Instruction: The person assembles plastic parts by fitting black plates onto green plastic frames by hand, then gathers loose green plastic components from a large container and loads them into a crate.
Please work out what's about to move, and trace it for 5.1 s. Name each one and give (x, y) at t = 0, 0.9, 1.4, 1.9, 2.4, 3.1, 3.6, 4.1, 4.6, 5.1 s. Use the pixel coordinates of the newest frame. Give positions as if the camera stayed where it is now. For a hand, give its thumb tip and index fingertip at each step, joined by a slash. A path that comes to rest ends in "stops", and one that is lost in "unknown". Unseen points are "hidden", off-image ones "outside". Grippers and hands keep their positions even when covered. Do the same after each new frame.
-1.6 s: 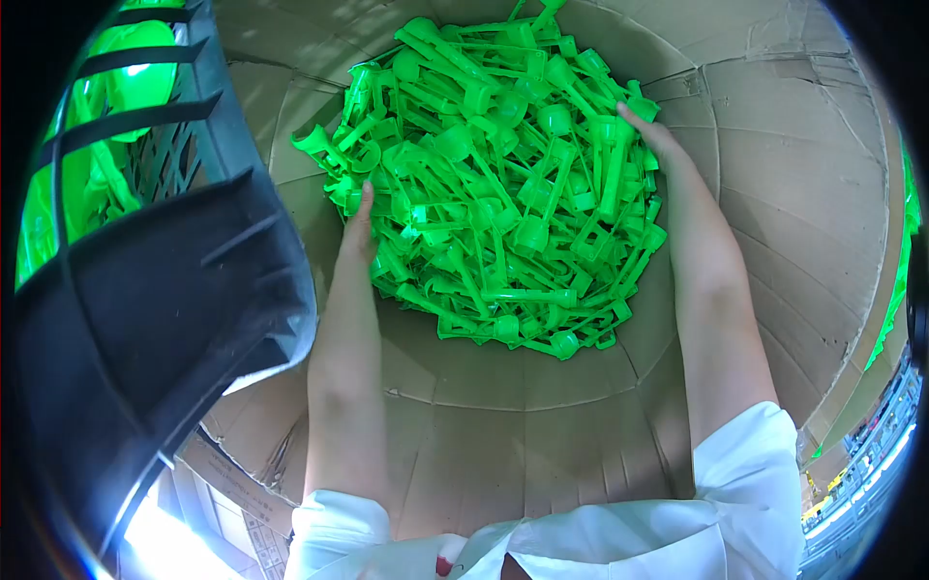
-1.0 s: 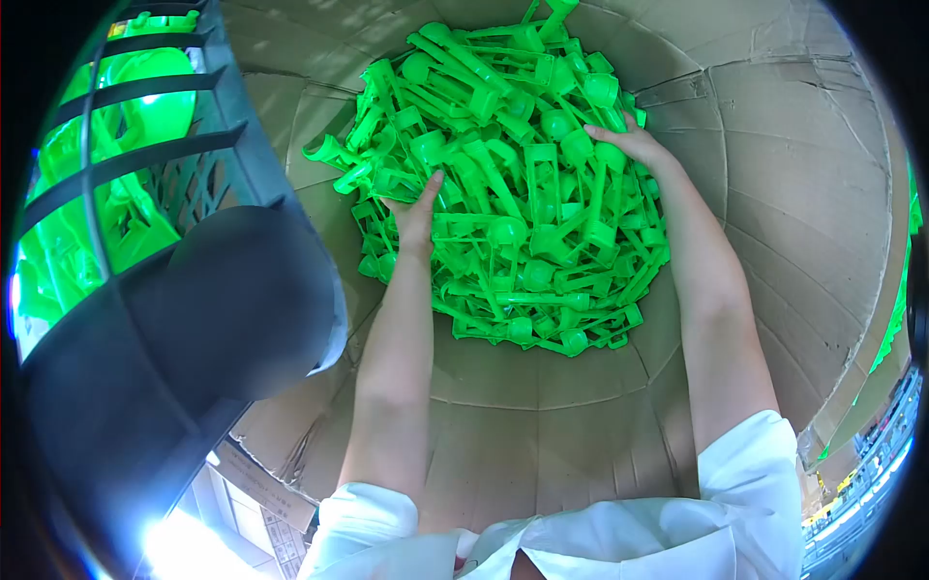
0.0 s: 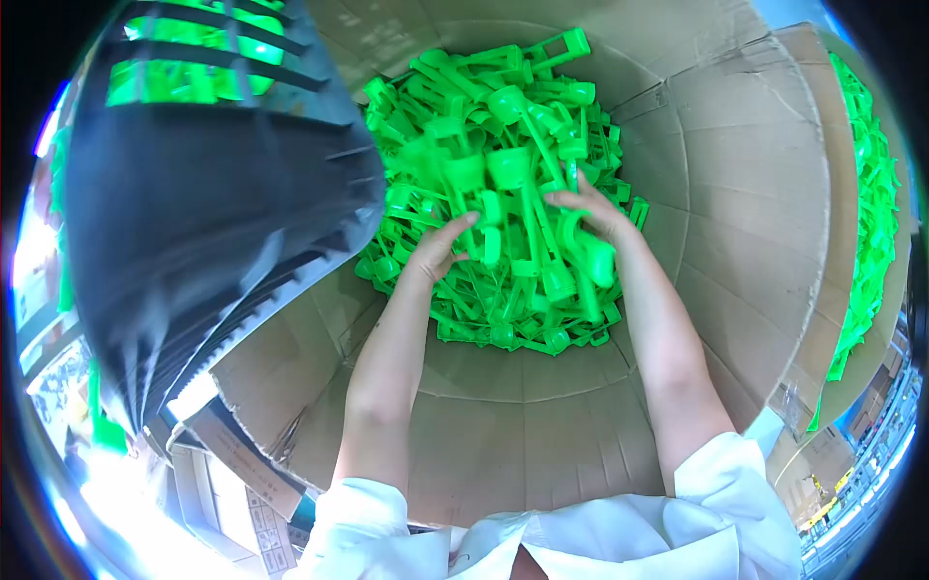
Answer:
bunch of green plastic parts: (515, 196) hidden (37, 257) (88, 289) (122, 252) (122, 252) (122, 252) hidden hidden hidden
black plastic crate: (203, 159) (203, 159) (203, 159) (203, 159) (203, 159) (203, 159) (160, 228) (171, 217) stops
green plastic frame: hidden hidden hidden (69, 447) (69, 447) (59, 266) hidden hidden hidden hidden

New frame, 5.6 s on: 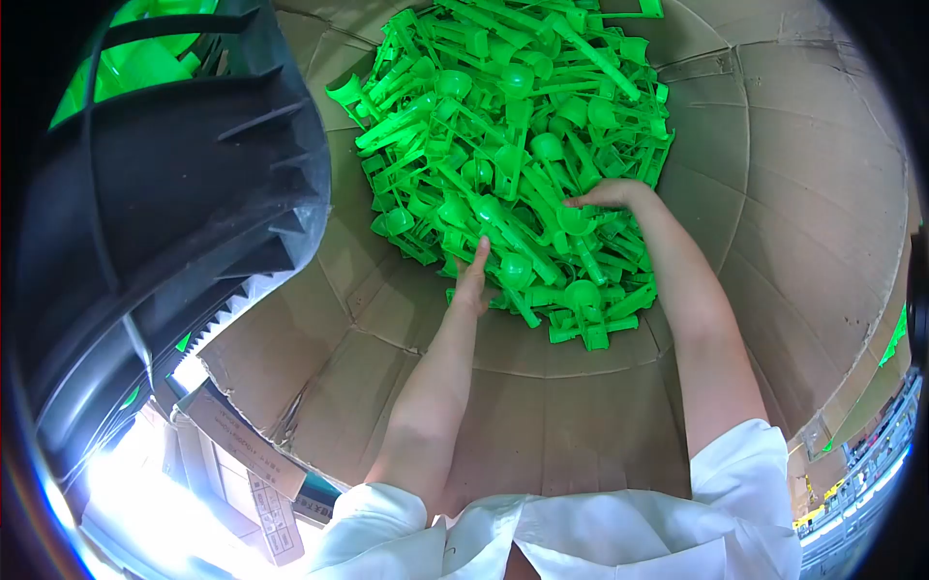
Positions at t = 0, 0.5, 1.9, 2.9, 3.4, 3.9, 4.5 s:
bunch of green plastic parts: (544, 232) (545, 236) hidden (111, 202) stops
green plastic frame: hidden hidden hidden (128, 472) (123, 481) (165, 460) (150, 522)
right hand: (565, 212)/(579, 198) (553, 215)/(557, 218) unknown

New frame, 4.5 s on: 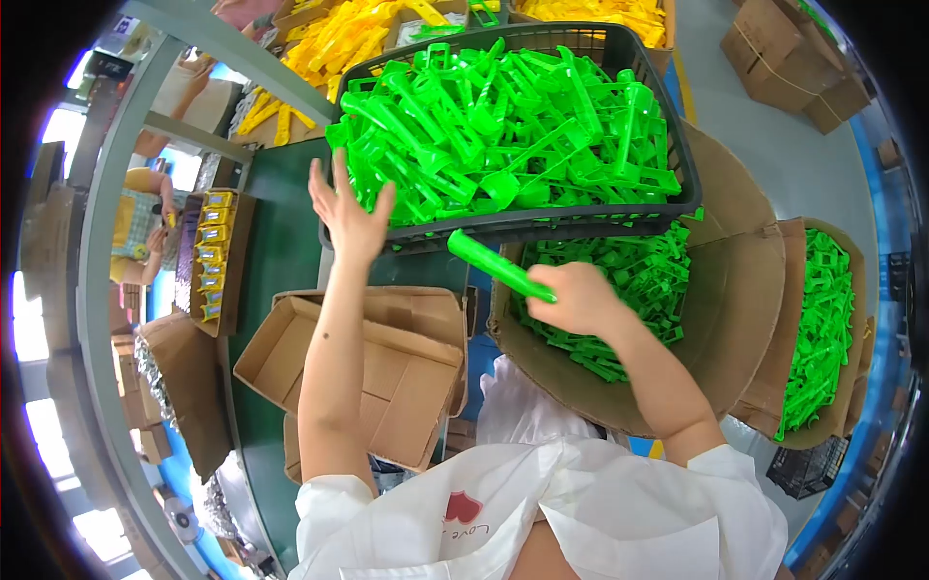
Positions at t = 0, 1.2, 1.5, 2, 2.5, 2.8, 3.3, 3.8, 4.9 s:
bunch of green plastic parts: hidden hidden hidden hidden (648, 238) (632, 230) (613, 224) (606, 233) (796, 131)
left hand: (391, 186)/(340, 152) (348, 153)/(345, 143) (342, 189)/(339, 166) (336, 164)/(339, 153) (604, 277)/(592, 252) (606, 276)/(595, 282) (609, 224)/(615, 244) (606, 217)/(611, 231) (837, 122)/(840, 125)
right hand: (536, 304)/(542, 292) (497, 260)/(489, 245) (403, 277)/(383, 256) (605, 316)/(599, 310) (677, 290)/(689, 279) (657, 197)/(669, 182) (633, 211)/(641, 209) (628, 223)/(629, 216) (865, 159)/(819, 123)

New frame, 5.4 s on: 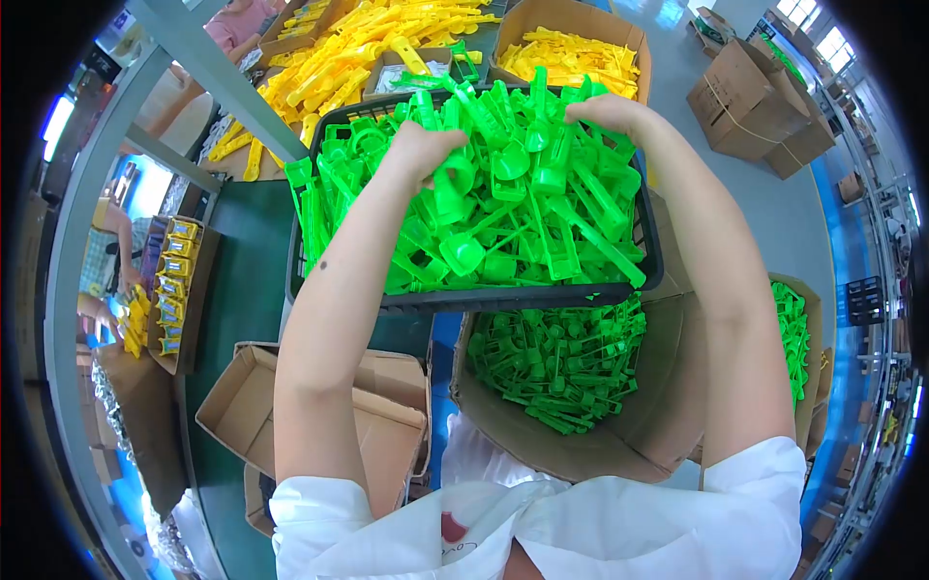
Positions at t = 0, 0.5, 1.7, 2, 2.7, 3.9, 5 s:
bunch of green plastic parts: (515, 167) (528, 188) (528, 188) (528, 188) (528, 188) hidden hidden
bunch of green plastic parts: hidden hidden hidden hidden (662, 322) (621, 337) (623, 335)
green plastic frame: hidden (600, 105) (646, 120) hidden hidden hidden hidden
left hand: (468, 140)/(445, 147) (473, 163)/(449, 123) (495, 100)/(493, 88) (494, 99)/(488, 88) (606, 311)/(596, 304) (592, 330)/(581, 312) (605, 340)/(594, 315)
right hand: (567, 120)/(576, 124) (577, 122)/(575, 140) (683, 158)/(678, 134) (601, 118)/(591, 122) (658, 372)/(659, 369) (609, 364)/(614, 379) (606, 350)/(605, 354)

